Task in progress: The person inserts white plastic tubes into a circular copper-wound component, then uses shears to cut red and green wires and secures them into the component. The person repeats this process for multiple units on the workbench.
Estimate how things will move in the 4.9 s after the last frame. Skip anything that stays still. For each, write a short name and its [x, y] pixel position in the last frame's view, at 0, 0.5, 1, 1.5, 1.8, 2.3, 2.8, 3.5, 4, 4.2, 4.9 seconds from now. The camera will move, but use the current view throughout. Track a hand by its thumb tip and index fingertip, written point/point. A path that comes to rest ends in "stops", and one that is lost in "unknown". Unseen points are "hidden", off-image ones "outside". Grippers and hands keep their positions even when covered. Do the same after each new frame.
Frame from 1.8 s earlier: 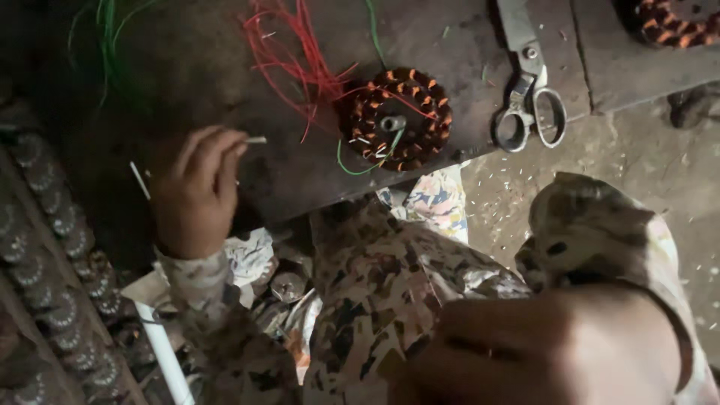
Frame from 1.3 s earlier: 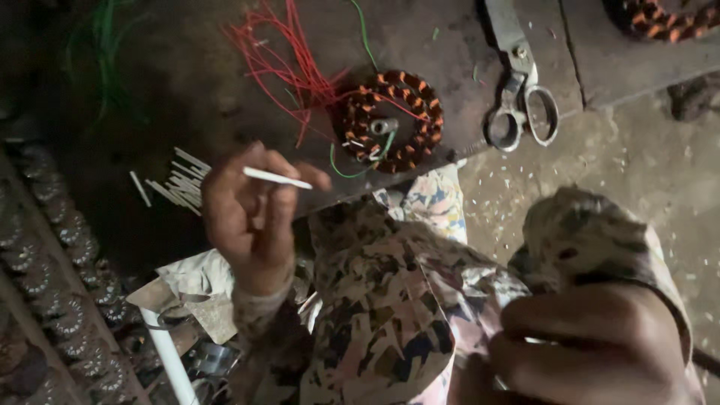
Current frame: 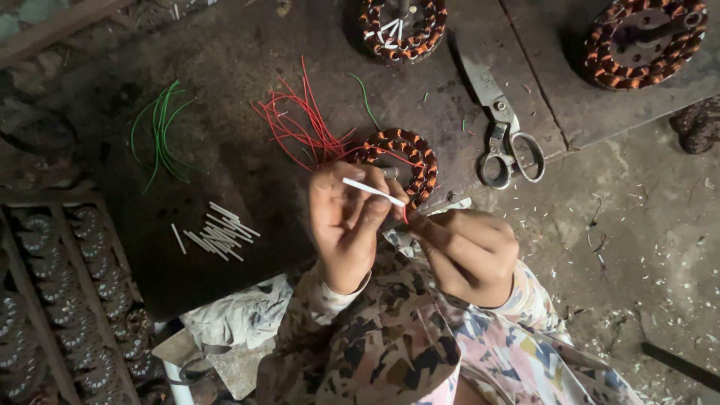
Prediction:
white plastic tube: [372, 191] [369, 191] [373, 190] [374, 188] [377, 187] [413, 185] [449, 227] [544, 347] [562, 372] [569, 382] [554, 360]
red lead wire: [405, 215] [410, 214] [416, 211] [417, 208] [416, 207] [438, 202] [480, 281] [552, 340] [576, 348] [584, 355] [571, 320]
left hand: [385, 199]/[360, 171] [380, 201]/[357, 170] [381, 199]/[361, 169] [380, 197]/[360, 167] [384, 197]/[362, 167] [417, 204]/[413, 172] [445, 234]/[450, 216] [528, 374]/[568, 391] outside/[598, 386] [492, 383]/outside [510, 390]/outside
right hand: [425, 234]/[421, 224] [426, 225]/[427, 214] [427, 221]/[435, 222] [429, 215]/[437, 216] [428, 220]/[433, 219] [451, 215]/[475, 182] [483, 221]/[508, 173] [531, 338]/[563, 338] [598, 350]/[583, 330] [564, 330]/[582, 317] [544, 291]/[558, 289]

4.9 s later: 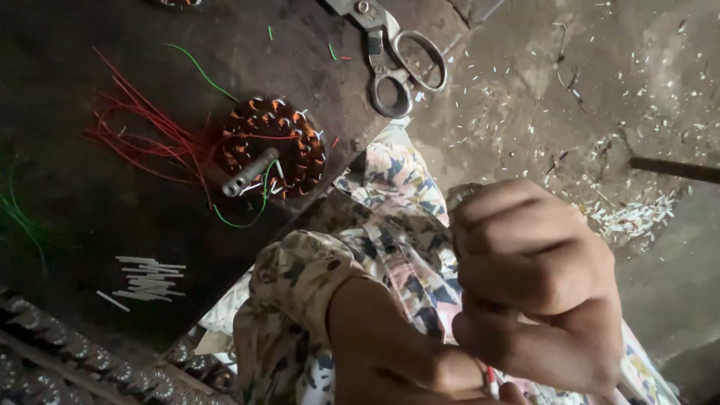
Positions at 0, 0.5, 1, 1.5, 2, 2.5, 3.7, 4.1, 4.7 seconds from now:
white plastic tube: [494, 387] [492, 391] outside hidden hidden hidden hidden hidden hidden
red lead wire: [491, 372] [494, 365] [509, 375] hidden hidden hidden hidden hidden hidden
left hand: outside/[503, 404] outside outside [402, 182]/[403, 163] [389, 179]/[386, 170] [376, 183]/[372, 171] [323, 206]/[308, 206] [328, 218]/[309, 218] [248, 203]/[245, 201]
right hand: [455, 328]/[471, 320] [440, 326]/[467, 304] [433, 298]/[482, 296] [423, 159]/[416, 129] [395, 201]/[392, 184] [404, 190]/[395, 183] [349, 197]/[348, 191] [354, 208]/[354, 204] [319, 206]/[309, 199]

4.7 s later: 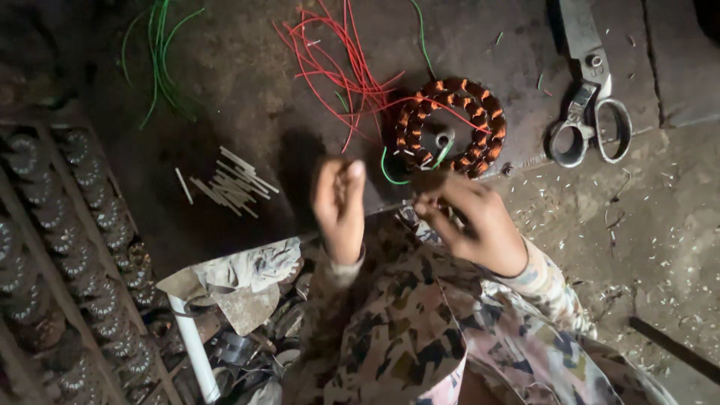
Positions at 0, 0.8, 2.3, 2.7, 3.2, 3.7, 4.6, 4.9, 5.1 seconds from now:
left hand: [365, 168]/[361, 165] [392, 220]/[386, 209] [423, 266]/[433, 242] [399, 231]/[401, 219] [397, 217]/[385, 193] [413, 217]/[409, 205] [411, 214]/[409, 203] [412, 208]/[406, 199] [411, 206]/[402, 201]
right hand: [426, 209]/[428, 199] [450, 206]/[455, 202] [446, 246]/[448, 242] [472, 215]/[480, 211] [513, 232]/[500, 222] [441, 223]/[440, 211] [426, 213]/[426, 202] [427, 210]/[424, 195] [428, 209]/[418, 192]

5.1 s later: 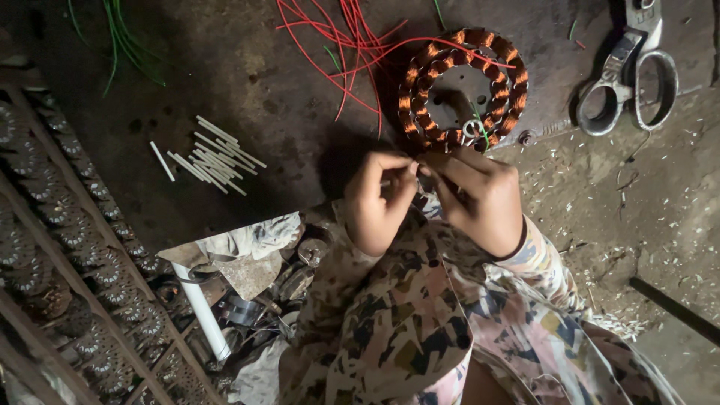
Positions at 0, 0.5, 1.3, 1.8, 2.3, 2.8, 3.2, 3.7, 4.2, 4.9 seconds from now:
left hand: [415, 170]/[405, 163] [412, 186]/[408, 178] [418, 195]/[414, 182] [419, 196]/[415, 184] [416, 197]/[410, 187] [414, 192]/[408, 183] [421, 197]/[417, 187] [421, 194]/[417, 184] [424, 194]/[420, 185] [410, 170]/[404, 161]

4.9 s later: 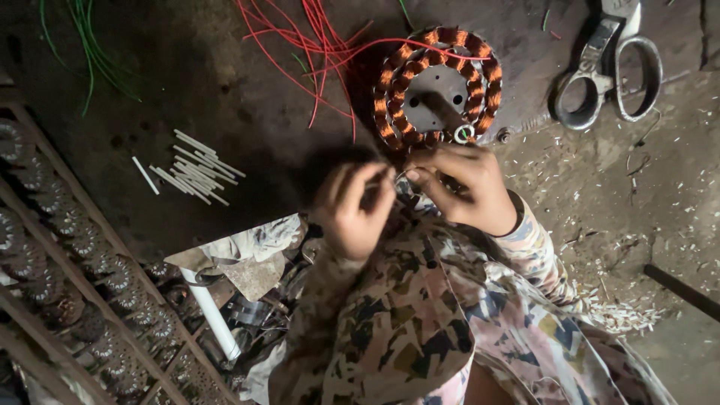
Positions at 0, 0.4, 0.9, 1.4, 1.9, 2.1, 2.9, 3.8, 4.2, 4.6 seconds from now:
left hand: [393, 169]/[385, 160] [388, 170]/[382, 161] [386, 169]/[380, 163] [397, 175]/[391, 169] [406, 189]/[400, 180] [388, 178]/[380, 172] [402, 189]/[395, 182] [400, 173]/[395, 164] [398, 171]/[394, 164] [385, 170]/[389, 185]

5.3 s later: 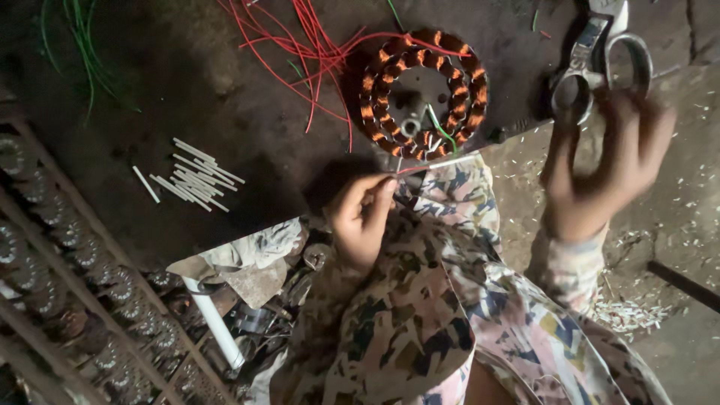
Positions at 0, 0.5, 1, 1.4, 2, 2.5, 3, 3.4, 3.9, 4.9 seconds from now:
white plastic tube: [452, 162] [452, 162] [452, 162] [452, 162] [452, 162] [452, 162] [452, 162] [452, 162] [452, 162] [427, 178]
large metal shears: [603, 25] [614, 17] [601, 99] [476, 226] [464, 218] [448, 203] [586, 106] [585, 32] stops
left hand: [389, 186]/[389, 176] [387, 181]/[381, 169] [387, 182]/[380, 169] [381, 183]/[375, 172] [379, 185]/[375, 171] [377, 186]/[375, 176] [379, 176]/[372, 158] [385, 172]/[382, 160] [388, 173]/[383, 163] [390, 170]/[408, 163]
right hand: [559, 116]/[583, 92] [607, 92]/[643, 62] [562, 158]/[576, 167] [485, 271]/[497, 243] [472, 260]/[483, 234] [449, 243]/[467, 221] [536, 185]/[547, 177] [564, 98]/[586, 94] [544, 114]/[562, 112] [439, 191]/[440, 178]

